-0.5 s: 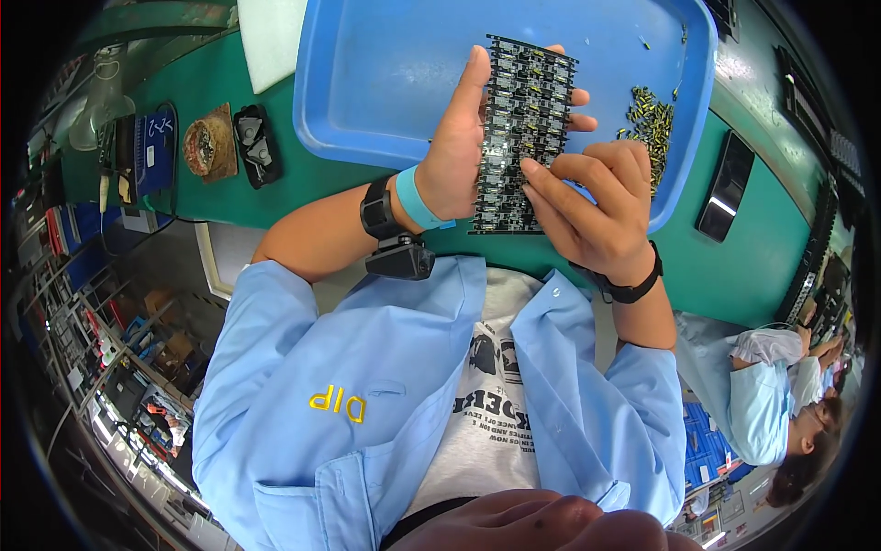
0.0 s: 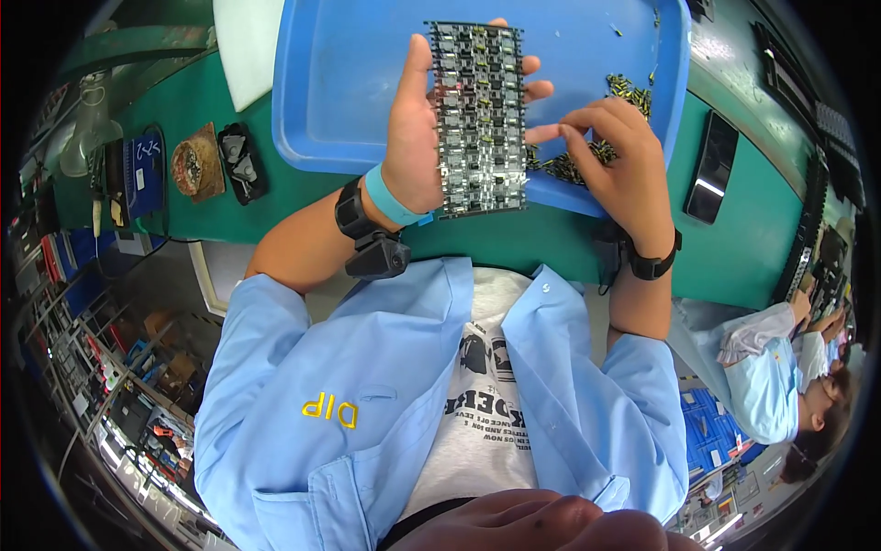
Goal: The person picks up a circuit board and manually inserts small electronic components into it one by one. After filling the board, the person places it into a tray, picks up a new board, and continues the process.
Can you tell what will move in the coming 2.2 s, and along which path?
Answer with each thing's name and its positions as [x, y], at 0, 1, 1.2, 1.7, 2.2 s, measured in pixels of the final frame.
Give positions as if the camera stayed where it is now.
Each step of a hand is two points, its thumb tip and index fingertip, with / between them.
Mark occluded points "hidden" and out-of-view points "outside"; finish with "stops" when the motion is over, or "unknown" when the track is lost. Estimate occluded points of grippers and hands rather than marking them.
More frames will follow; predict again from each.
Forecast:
small black and yellow electronic component: hidden [566, 129] [568, 130] [543, 138] [498, 165]
right hand: [572, 140]/[571, 123] [573, 135]/[567, 117] [573, 138]/[565, 122] [549, 147]/[544, 129] [510, 169]/[508, 152]

